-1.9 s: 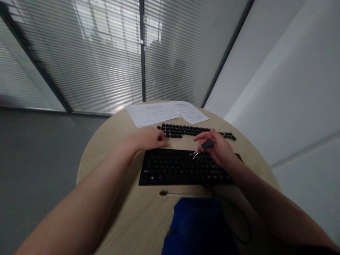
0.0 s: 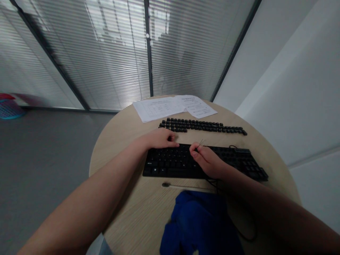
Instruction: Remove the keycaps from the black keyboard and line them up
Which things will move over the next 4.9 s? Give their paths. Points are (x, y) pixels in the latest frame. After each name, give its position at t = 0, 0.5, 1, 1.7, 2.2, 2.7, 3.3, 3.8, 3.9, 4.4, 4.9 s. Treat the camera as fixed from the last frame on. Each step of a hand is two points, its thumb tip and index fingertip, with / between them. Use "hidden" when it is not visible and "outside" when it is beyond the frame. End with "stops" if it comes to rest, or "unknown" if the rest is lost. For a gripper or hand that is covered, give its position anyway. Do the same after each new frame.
wire keycap puller: (197, 149) (196, 150) (201, 145) (203, 140) (206, 141) (212, 139) (206, 142) hidden hidden hidden hidden
black keycap: hidden hidden (188, 154) (193, 146) (188, 142) (190, 134) (192, 141) (195, 136) (192, 133) (189, 131) (188, 131)
left hand: (178, 146)/(170, 145) (178, 146)/(170, 145) (177, 145)/(170, 144) (190, 147)/(192, 148) (186, 142)/(188, 143) (187, 136)/(188, 135) (188, 141)/(192, 140) (176, 137)/(174, 138) (174, 139)/(170, 141) (176, 142)/(167, 143) (176, 142)/(167, 143)
right hand: (191, 152)/(192, 157) (191, 153)/(191, 157) (202, 139)/(199, 145) (207, 129)/(203, 137) (207, 131)/(204, 139) (209, 140)/(201, 141) (193, 144)/(191, 142) (195, 138)/(195, 136) (193, 136)/(193, 134) (190, 133)/(190, 131) (190, 133)/(192, 133)

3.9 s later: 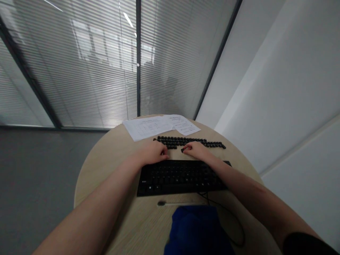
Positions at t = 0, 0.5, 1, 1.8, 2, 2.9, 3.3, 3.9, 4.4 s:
wire keycap puller: hidden hidden hidden (206, 156) (197, 158) (192, 163) (193, 164) (195, 166) (197, 159)
left hand: (168, 157)/(164, 158) (170, 159)/(162, 161) (170, 159)/(161, 161) (171, 161)/(162, 163) (171, 163)/(162, 164) stops
right hand: (184, 152)/(183, 150) (181, 150)/(181, 148) (181, 150)/(182, 150) (209, 140)/(197, 152) (196, 152)/(192, 157) (188, 162)/(190, 167) (187, 169)/(189, 172) (187, 171)/(189, 173) (195, 155)/(195, 161)

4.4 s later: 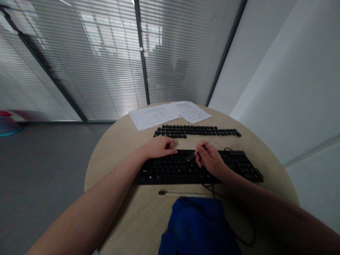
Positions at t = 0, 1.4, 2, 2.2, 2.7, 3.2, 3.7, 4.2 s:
wire keycap puller: (201, 149) (210, 145) (205, 149) (205, 148) (208, 145) (210, 142) (213, 139) (205, 150)
black keycap: (188, 161) (187, 146) (189, 149) (191, 150) (190, 136) stops
left hand: (176, 152)/(170, 150) (187, 148)/(187, 146) (188, 150)/(191, 148) (188, 152)/(191, 148) (175, 140)/(169, 142) (174, 138)/(167, 141) (176, 141)/(168, 144) (177, 150)/(175, 149)
right hand: (197, 145)/(199, 151) (210, 138)/(202, 147) (190, 151)/(189, 148) (191, 152)/(190, 148) (191, 138)/(192, 136) (189, 138)/(189, 135) (215, 124)/(202, 136) (201, 149)/(200, 152)

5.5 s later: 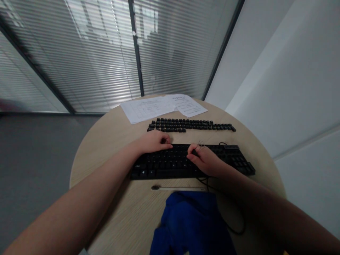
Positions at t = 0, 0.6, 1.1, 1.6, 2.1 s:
wire keycap puller: (195, 150) (201, 148) (201, 143) (201, 144) (210, 139)
left hand: (171, 147)/(167, 146) (171, 147)/(167, 147) (181, 148)/(185, 145) (188, 156)/(191, 154) (184, 148)/(185, 146)
right hand: (187, 155)/(190, 157) (194, 147)/(195, 152) (203, 133)/(200, 141) (204, 132)/(199, 142) (209, 132)/(200, 141)

